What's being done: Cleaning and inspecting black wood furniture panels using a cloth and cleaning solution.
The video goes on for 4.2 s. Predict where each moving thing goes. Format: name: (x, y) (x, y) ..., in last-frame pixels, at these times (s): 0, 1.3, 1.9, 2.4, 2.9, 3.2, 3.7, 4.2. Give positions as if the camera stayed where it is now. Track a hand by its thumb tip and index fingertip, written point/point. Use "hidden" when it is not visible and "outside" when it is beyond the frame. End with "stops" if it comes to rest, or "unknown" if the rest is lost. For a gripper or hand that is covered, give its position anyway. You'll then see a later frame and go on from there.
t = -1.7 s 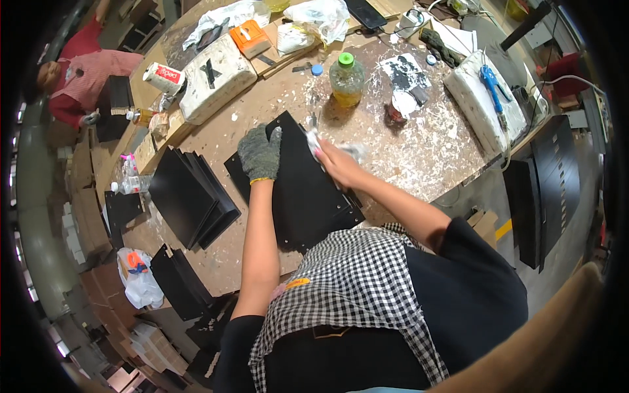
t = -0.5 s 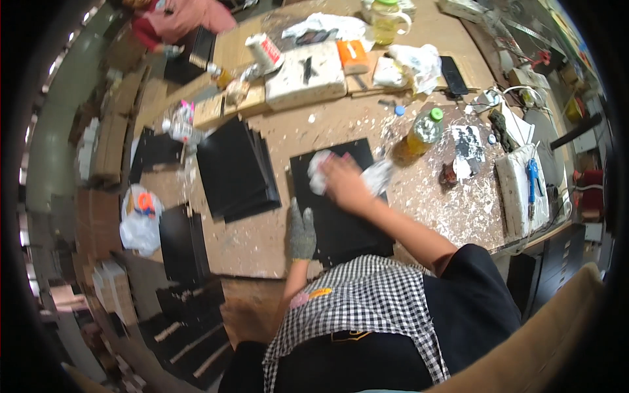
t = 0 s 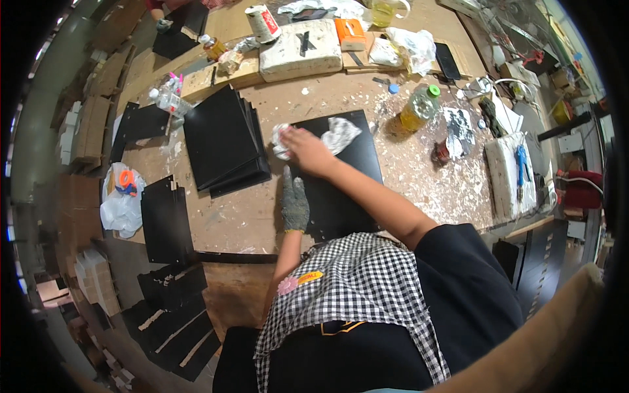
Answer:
white cleaning cloth: (310, 139) (357, 208) (384, 208) (345, 211) (343, 213) (313, 234) (363, 216) (351, 223)
stack of black wood panels: (332, 179) (332, 165) stops
left hand: (299, 180)/(287, 170) (301, 170)/(282, 159) (301, 167)/(281, 154) (323, 177)/(282, 160) (321, 178)/(283, 161) (320, 179)/(283, 165) stops
right hand: (292, 151)/(286, 134) (350, 221)/(338, 205) (378, 218)/(366, 204) (342, 228)/(330, 211) (341, 228)/(329, 214) (307, 246)/(297, 238) (378, 229)/(365, 220) (356, 235)/(342, 227)

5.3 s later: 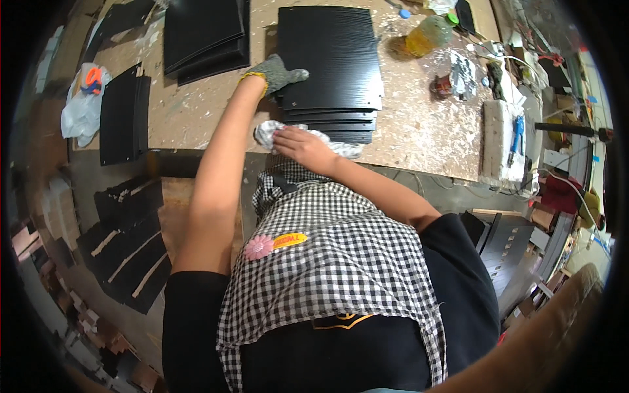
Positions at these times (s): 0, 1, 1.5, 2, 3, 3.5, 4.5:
white cleaning cloth: (295, 139) (324, 50) (304, 62) (350, 77) (410, 58) (447, 22) (454, 26)
left hand: (307, 78)/(276, 61) (285, 72)/(275, 59) (283, 77)/(273, 66) (280, 74)/(268, 64) (278, 73)/(269, 68) (281, 76)/(273, 71) (282, 77)/(268, 66)
right hand: (293, 155)/(282, 144) (311, 31)/(309, 18) (287, 43)/(275, 30) (343, 62)/(339, 45) (436, 43)/(422, 36) (441, 25)/(453, 17) (450, 25)/(460, 22)

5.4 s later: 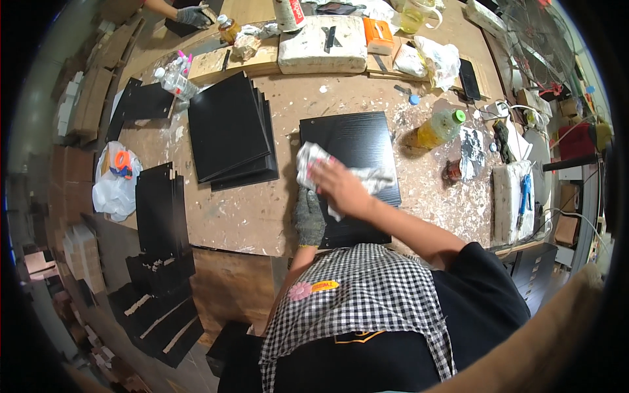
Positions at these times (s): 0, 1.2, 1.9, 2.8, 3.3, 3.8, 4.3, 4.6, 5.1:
white cleaning cloth: (329, 172) (373, 197) (356, 202) (420, 185) stops
left hand: (315, 190)/(307, 177) (296, 195)/(284, 183) (316, 182)/(298, 163) (318, 158)/(300, 149) (314, 159)/(300, 152) (316, 159)/(302, 151) (314, 158)/(299, 151) (313, 158)/(295, 147) (311, 156)/(292, 142)
right hand: (329, 181)/(316, 163) (383, 213)/(374, 201) (364, 218)/(349, 205) (381, 157)/(393, 139) (373, 163)/(388, 143) (374, 164)/(387, 143) (374, 164)/(390, 145) (372, 162)/(391, 145) (368, 159)/(388, 142)

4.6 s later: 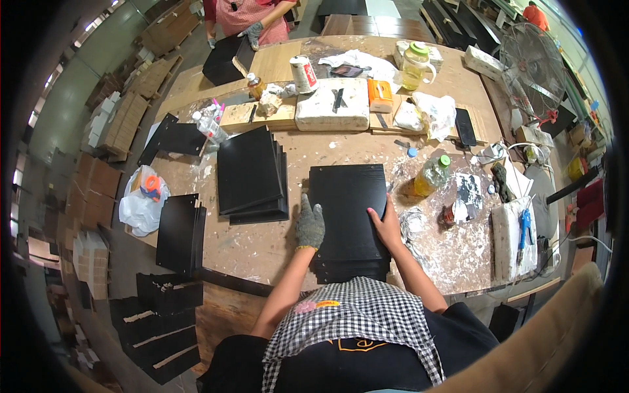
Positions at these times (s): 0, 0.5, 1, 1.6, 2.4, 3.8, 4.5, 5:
stack of black wood panels: (348, 220) (348, 220) (350, 218) (353, 218) (358, 222) (354, 212) (347, 184) (343, 182)
left hand: (318, 205)/(303, 196) (317, 204)/(301, 192) (321, 201)/(305, 189) (329, 206)/(313, 193) (355, 175)/(340, 160) (360, 165)/(348, 168) (341, 147)/(333, 135) (326, 204)/(305, 189)
right hand: (370, 210)/(389, 195) (366, 207)/(386, 192) (371, 204)/(388, 189) (376, 209)/(393, 195) (382, 284)/(379, 288) (359, 266)/(353, 266) (380, 231)/(378, 231) (379, 200)/(388, 193)

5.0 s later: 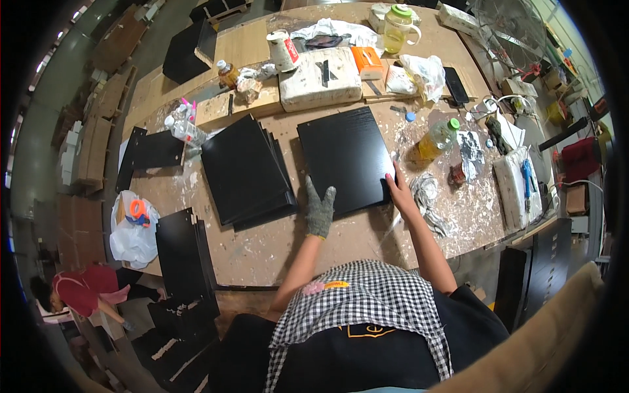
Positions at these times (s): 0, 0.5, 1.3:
white cleaning cloth: (427, 199) (427, 199) (328, 195)
left hand: (334, 189)/(306, 177) (309, 195)/(298, 183) (318, 178)/(302, 154)
right hand: (387, 174)/(392, 163) (393, 184)/(396, 174) (333, 219)/(321, 207)

